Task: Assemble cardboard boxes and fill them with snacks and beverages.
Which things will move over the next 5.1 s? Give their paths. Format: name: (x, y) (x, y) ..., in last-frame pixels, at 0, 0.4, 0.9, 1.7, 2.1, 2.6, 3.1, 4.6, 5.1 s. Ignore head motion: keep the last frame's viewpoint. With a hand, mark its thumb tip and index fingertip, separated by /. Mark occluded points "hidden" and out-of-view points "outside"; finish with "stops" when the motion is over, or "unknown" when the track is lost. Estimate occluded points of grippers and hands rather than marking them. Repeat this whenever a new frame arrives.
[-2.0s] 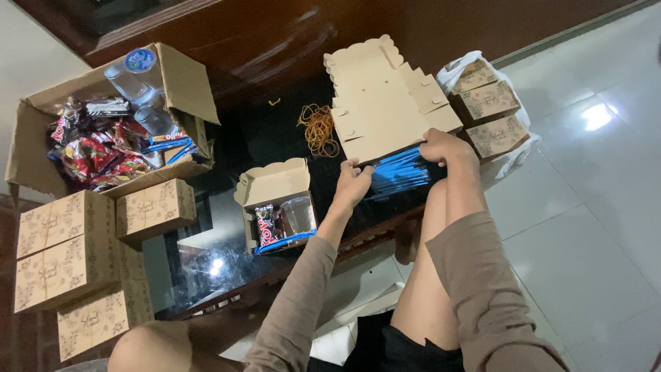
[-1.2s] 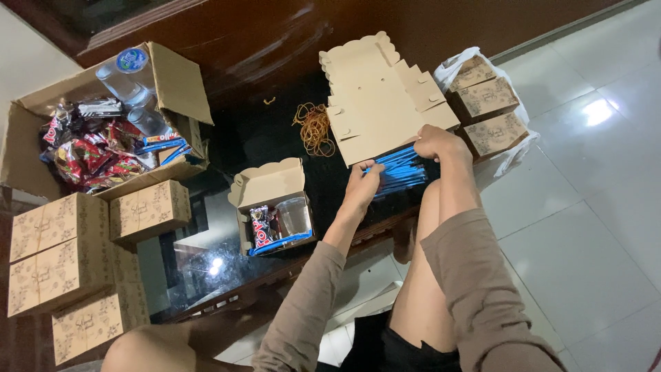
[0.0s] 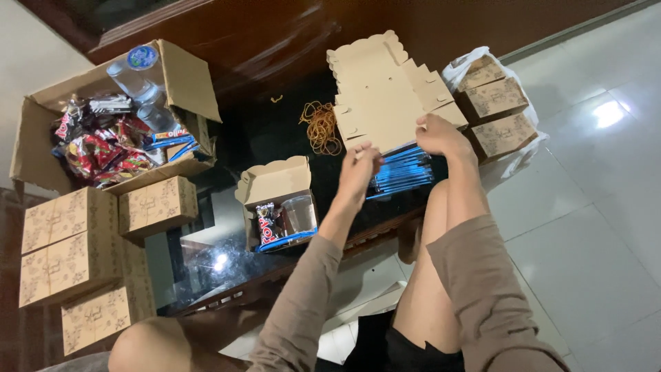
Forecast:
floral kraft snack box: (280, 210) (280, 210) (280, 210) (280, 210) (280, 210) (280, 210) (270, 214) (272, 225) (275, 226)
blue straw: (398, 148) (311, 155) (253, 208) (267, 235) (274, 244) (274, 244) (274, 244) hidden hidden
left hand: (377, 151)/(371, 147) (283, 167)/(276, 158) (227, 219)/(225, 208) (232, 231)/(240, 227) (235, 232)/(241, 228) (227, 217)/(235, 214) (221, 206)/(239, 204) (268, 255)/(249, 211) (249, 262)/(255, 225)
right hand: (415, 132)/(418, 125) (337, 169)/(335, 137) (284, 240)/(274, 201) (296, 246)/(290, 219) (294, 246)/(289, 224) (314, 172)/(329, 175) (288, 180)/(303, 175) (303, 251)/(286, 216) (313, 245)/(294, 220)

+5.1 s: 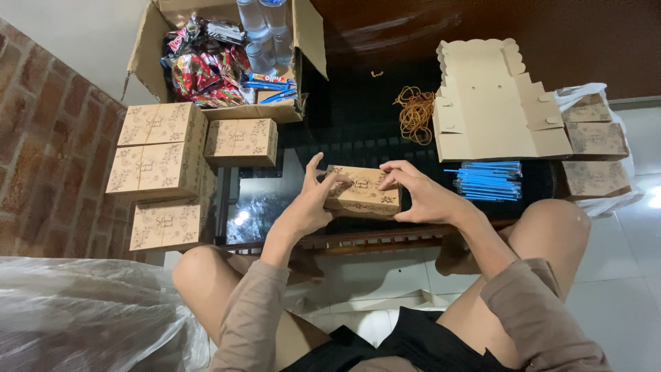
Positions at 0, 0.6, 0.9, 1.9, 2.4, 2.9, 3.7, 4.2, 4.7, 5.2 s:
left hand: (328, 217)/(347, 184) (324, 219)/(340, 188) (320, 216)/(333, 182) (327, 216)/(333, 185) (327, 214)/(337, 184) (327, 216)/(334, 190) (326, 217)/(330, 191) (324, 214)/(327, 191) (337, 190)/(323, 177) (351, 192)/(340, 163)
right hand: (395, 221)/(385, 191) (399, 221)/(390, 195) (399, 220)/(390, 196) (384, 232)/(387, 168) (388, 216)/(373, 175) (385, 223)/(380, 182) (390, 218)/(382, 184) (377, 216)/(382, 190) (380, 197)/(379, 167) (366, 200)/(371, 167)

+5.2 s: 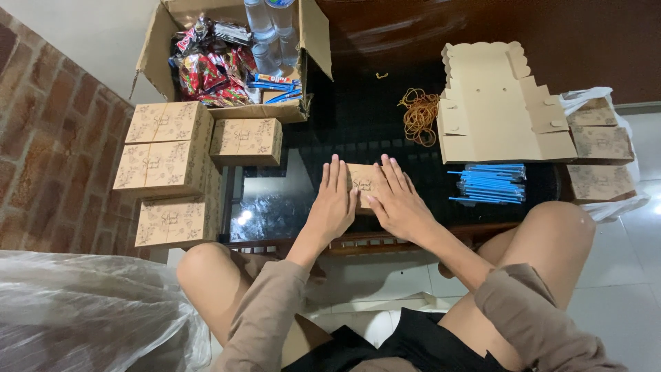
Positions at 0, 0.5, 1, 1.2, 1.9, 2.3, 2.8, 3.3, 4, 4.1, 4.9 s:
rubber band: hidden hidden hidden hidden hidden hidden (436, 136) (442, 173) (407, 196) stops
left hand: (354, 192)/(344, 163) (344, 181)/(329, 162) (346, 171)/(325, 150) (365, 141)/(366, 127) (411, 129)/(422, 114) (426, 102)/(422, 103) (434, 126)/(429, 132) (475, 226)/(465, 214) (410, 221)/(412, 251) (400, 217)/(413, 249) (380, 211)/(420, 238)
right hand: (369, 200)/(375, 168) (379, 192)/(402, 157) (396, 155)/(415, 130) (425, 112)/(429, 99) (431, 123)/(427, 124) (436, 102)/(434, 102) (426, 121)/(432, 135) (419, 118)/(407, 134) (386, 139)/(377, 160) (386, 138)/(375, 162) (372, 183)/(371, 176)

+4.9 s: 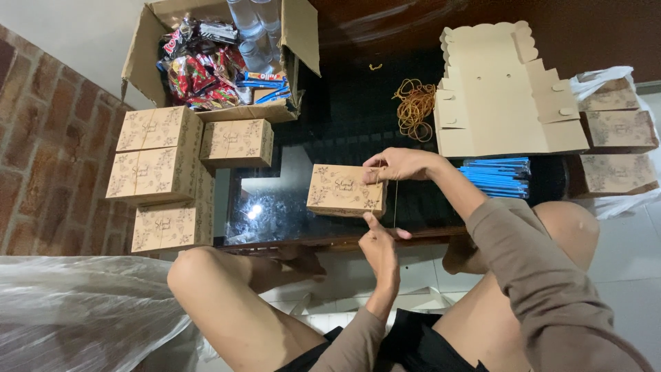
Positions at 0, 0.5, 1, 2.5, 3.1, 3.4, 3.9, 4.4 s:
floral kraft snack box: (347, 190) (348, 190) (346, 188) (349, 190) (347, 183) stops
rubber band: (393, 198) (394, 199) (394, 199) (367, 197) (361, 192) (364, 191) (347, 183) (347, 185)
left hand: (366, 212)/(407, 240) (372, 211)/(396, 232) (371, 213)/(383, 220) (360, 214)/(351, 218) (354, 209)/(345, 211) (341, 205)/(333, 205) (315, 186)/(300, 178) (325, 186)/(311, 182)
right hand: (358, 183)/(361, 174) (366, 192)/(364, 172) (359, 197)/(360, 177) (354, 191)/(366, 178) (350, 188)/(362, 189) (344, 175)/(357, 174) (345, 175)/(350, 170) (350, 169)/(352, 176)

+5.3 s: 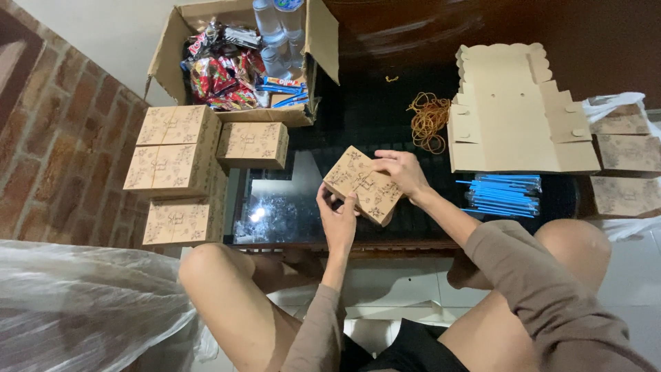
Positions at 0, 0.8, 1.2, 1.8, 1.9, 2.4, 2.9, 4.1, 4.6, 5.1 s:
floral kraft snack box: (364, 185) (363, 187) (365, 184) (312, 193) (278, 197) (139, 225) (158, 216) (169, 211) stops
rubber band: (360, 183) (363, 185) (365, 182) (312, 189) (278, 193) (136, 221) (154, 212) hidden (162, 210) (162, 210)
left hand: (353, 192)/(326, 185) (355, 192)/(326, 190) (344, 186)/(313, 169) (273, 191)/(275, 178) (233, 199)/(235, 183) (106, 240)/(90, 227) (131, 221)/(133, 218) (196, 163)/(211, 166) (479, 156)/(472, 133) (492, 164)/(475, 138)
right hand: (372, 160)/(373, 159) (403, 175)/(423, 162) (379, 196)/(410, 175) (338, 206)/(353, 179) (304, 214)/(319, 183) (163, 237)/(177, 199) (160, 219)/(206, 200) (389, 158)/(381, 158) (500, 148)/(517, 126) (491, 168)/(511, 140)

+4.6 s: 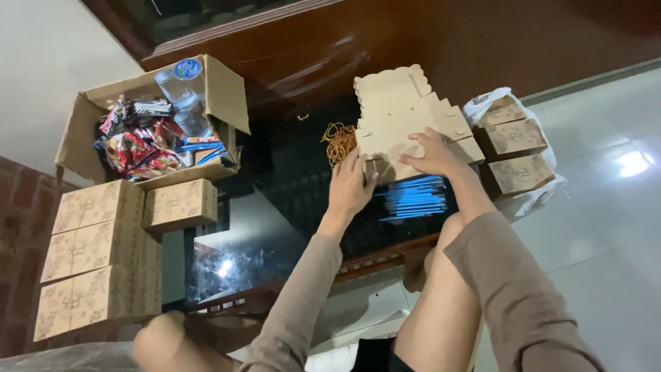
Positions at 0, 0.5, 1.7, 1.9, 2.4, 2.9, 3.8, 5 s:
flat scalloped cardboard box blank: (406, 122) (409, 123) (407, 117) (407, 117) (408, 118) (409, 119) (382, 115) (295, 202)
left hand: (375, 173)/(366, 154) (391, 176)/(376, 156) (371, 168)/(366, 144) (372, 169)/(365, 140) (369, 178)/(366, 148) (375, 173)/(379, 148) (371, 164)/(368, 131) (262, 231)/(255, 217)
right hand: (397, 160)/(409, 138) (398, 178)/(411, 150) (417, 113)/(423, 124) (416, 114)/(423, 122) (406, 154)/(403, 149) (398, 159)/(396, 154) (378, 140)/(384, 153) (285, 272)/(277, 243)

